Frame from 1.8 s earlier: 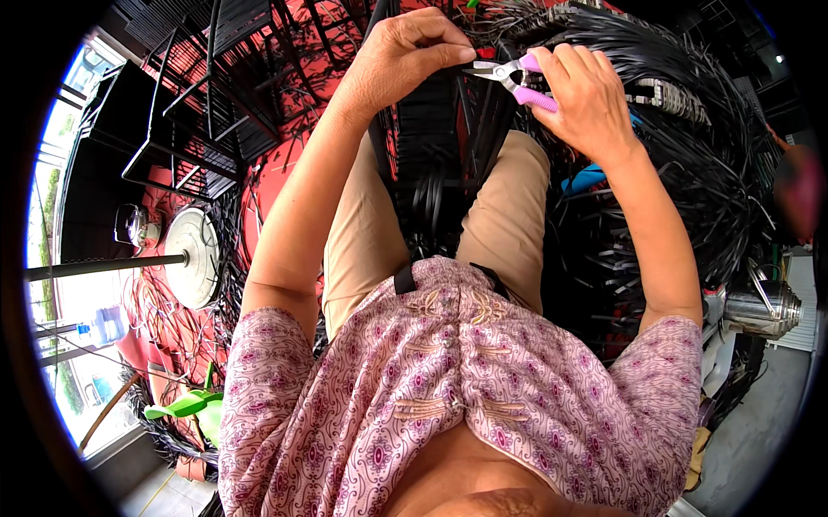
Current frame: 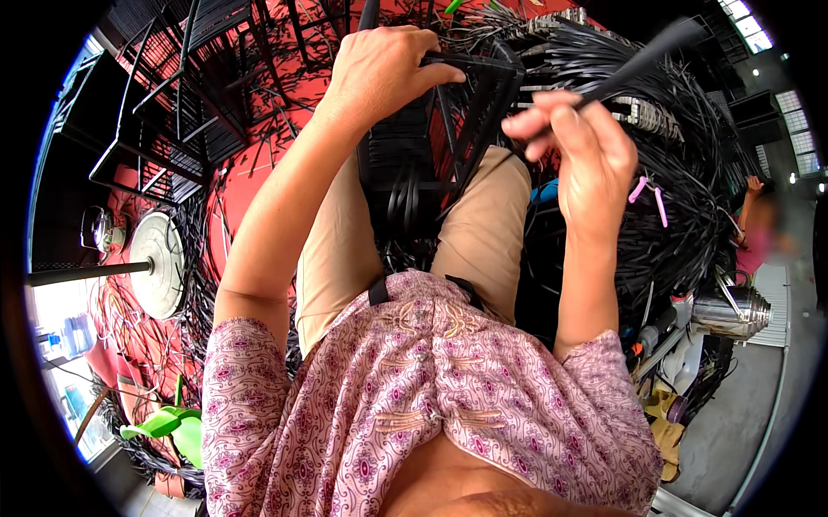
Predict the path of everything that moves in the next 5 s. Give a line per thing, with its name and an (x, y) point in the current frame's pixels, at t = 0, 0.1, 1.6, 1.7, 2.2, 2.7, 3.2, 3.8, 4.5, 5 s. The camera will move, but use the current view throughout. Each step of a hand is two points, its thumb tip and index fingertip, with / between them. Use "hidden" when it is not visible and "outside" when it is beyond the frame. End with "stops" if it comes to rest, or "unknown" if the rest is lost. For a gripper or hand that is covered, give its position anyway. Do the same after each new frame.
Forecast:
black woven metal furniture frame: (427, 129) (425, 131) (416, 139) (421, 137) (433, 127) (427, 131) (416, 139) (412, 143) (426, 137) (428, 136)
black plastic rattan strip: (598, 93) (532, 43) (437, 40) (445, 39) (426, 23) (508, 65) (446, 99) (446, 104) (443, 24) (472, 37)
left hand: (460, 77)/(428, 49) (458, 82)/(429, 52) (438, 80)/(412, 56) (445, 81)/(425, 53) (451, 85)/(468, 58) (451, 92)/(455, 77) (446, 95)/(443, 93) (446, 96)/(449, 95) (448, 84)/(455, 48) (448, 88)/(453, 61)
right hand: (556, 105)/(527, 100) (527, 40)/(501, 39) outside outside (397, 20)/(395, 25) (515, 74)/(521, 60) (452, 116)/(444, 105) (450, 125)/(445, 115) (443, 41)/(446, 47) (480, 11)/outside

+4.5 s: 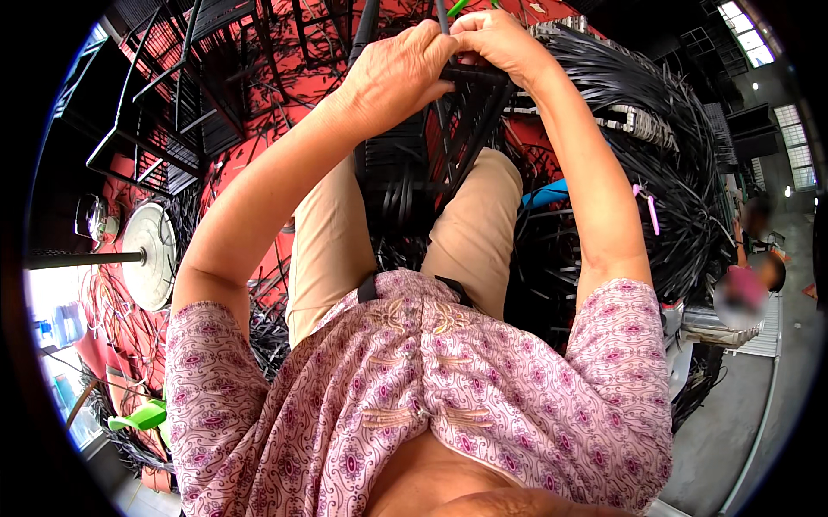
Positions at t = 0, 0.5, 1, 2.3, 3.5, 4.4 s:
black woven metal furniture frame: (422, 136) (424, 135) (410, 137) (414, 138) (405, 137) (406, 138)
black plastic rattan strip: (444, 23) (473, 38) (453, 100) (479, 59) (441, 72) (451, 71)
left hand: (446, 84)/(455, 47) (446, 87)/(452, 61) (454, 97)/(438, 98) (454, 76)/(463, 57) (480, 36)/(465, 70) (464, 57)/(452, 54)
right hand: (443, 41)/(446, 47) (481, 12)/outside (457, 124)/(455, 104) (490, 40)/(513, 16) (436, 86)/(462, 68) (432, 85)/(463, 69)

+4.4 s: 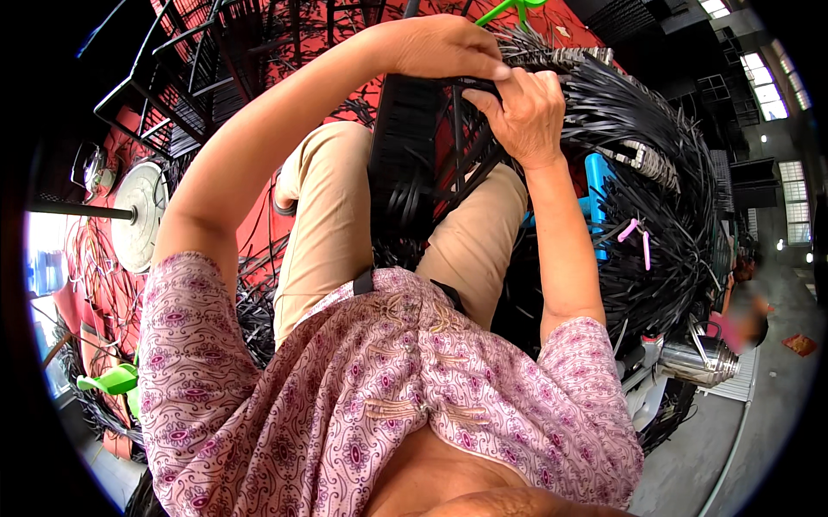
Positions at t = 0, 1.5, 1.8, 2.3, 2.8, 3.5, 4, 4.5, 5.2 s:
gray pneumatic staple gun: (643, 354) (643, 354) (643, 354) (643, 354) (643, 354) (643, 354) (639, 354) (674, 389) (499, 205)
black woven metal furniture frame: (428, 140) (444, 144) (445, 142) (451, 143) (449, 141) (465, 119) (461, 134) (454, 136) (437, 133)
black plastic rattan strip: (484, 83) (472, 81) (471, 78) (471, 77) (461, 76) hidden hidden hidden hidden
left hand: (500, 71)/(487, 65) (466, 90)/(472, 70) (466, 90)/(466, 64) (468, 86)/(462, 65) (456, 82)/(458, 66) (444, 64)/(442, 51) (462, 79)/(455, 65) stops
right hand: (463, 92)/(496, 82) (465, 95)/(484, 76) (466, 95)/(480, 71) (466, 87)/(482, 70) (463, 92)/(475, 70) (609, 208)/(633, 208) (623, 353)/(635, 352) (652, 387)/(665, 397) (522, 234)/(531, 185)

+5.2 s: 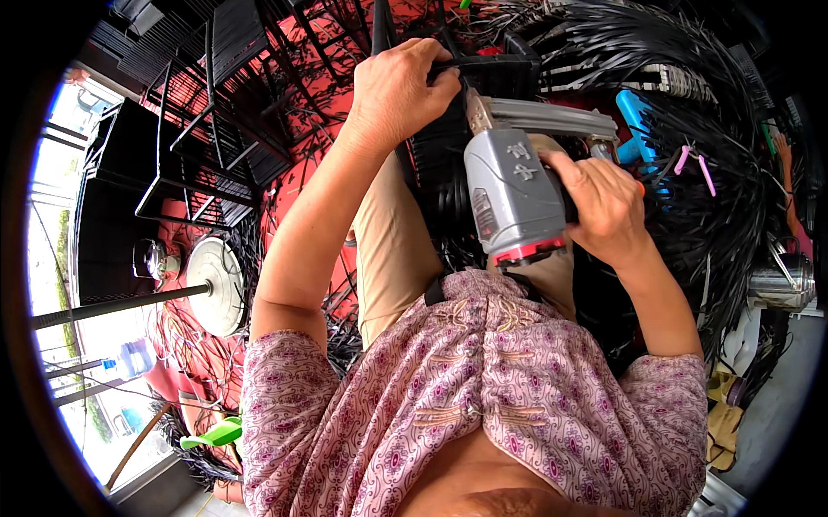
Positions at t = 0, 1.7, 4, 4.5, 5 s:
gray pneumatic staple gun: (524, 181) (711, 172) (723, 293) stops
black woven metal furniture frame: (450, 129) (458, 131) (436, 197) (448, 135) (448, 134)
black plastic rattan strip: hidden hidden (472, 174) (525, 24) (464, 23)
left hand: (451, 73)/(441, 59) (468, 79)/(436, 59) (473, 55)/(438, 39) (453, 78)/(445, 50) (472, 80)/(443, 58)
right hand: (566, 199)/(553, 148) (692, 201)/(706, 193) (469, 156)/(464, 163) (520, 16)/(501, 15) outside

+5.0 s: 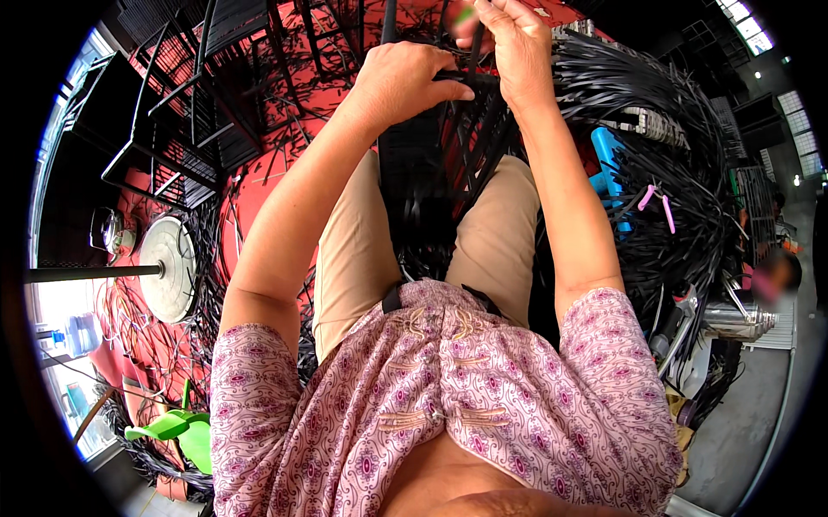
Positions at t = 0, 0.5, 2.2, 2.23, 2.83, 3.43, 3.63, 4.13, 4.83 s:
black plastic rattan strip: (476, 41) (451, 38) (457, 108) (456, 107) (450, 104) (456, 26) (442, 42) (485, 63) (441, 107)
left hand: (469, 97)/(445, 71) (463, 89)/(441, 65) (466, 93)/(445, 95) (467, 93)/(445, 96) (485, 87)/(442, 103) (448, 37)/(442, 33) (456, 89)/(458, 64) (465, 89)/(449, 79) (501, 58)/(445, 94)
right hand: outside/(467, 13) outside (462, 119)/(462, 103) (456, 124)/(459, 106) (442, 141)/(444, 118) (448, 45)/(451, 56) (445, 60)/(448, 68) (493, 30)/(498, 17) (443, 112)/(437, 106)

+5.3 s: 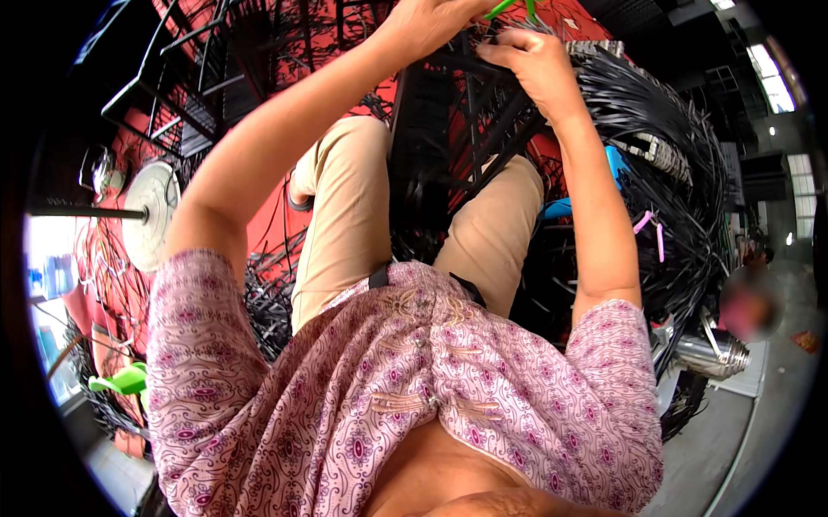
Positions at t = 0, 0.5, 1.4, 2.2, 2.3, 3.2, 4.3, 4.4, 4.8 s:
gray pneumatic staple gun: (657, 344) (657, 342) (657, 340) (657, 371) (686, 357) (489, 161) (653, 243) (666, 275) (658, 343)
black woven metal furniture frame: (449, 129) (456, 127) (434, 107) (457, 128) (451, 126) (441, 125) (454, 128) (457, 109) (460, 108)
black plastic rattan strip: (481, 36) (490, 57) hidden hidden hidden hidden hidden hidden hidden
left hand: (501, 4)/(492, 26) (480, 74)/(486, 57) (450, 45)/(447, 51) (494, 69)/(499, 51) (490, 64)/(493, 44) (501, 58)/(507, 45) (476, 39)/(484, 25) (467, 35)/(477, 21) (456, 32)/(469, 19)
right hand: (483, 50)/(487, 49) (473, 36)/(470, 41) (648, 346)/(657, 353) (662, 357)/(660, 361) (679, 357)/(678, 361) (493, 206)/(531, 150) (612, 259)/(643, 245) (636, 287)/(660, 287) (643, 346)/(653, 358)

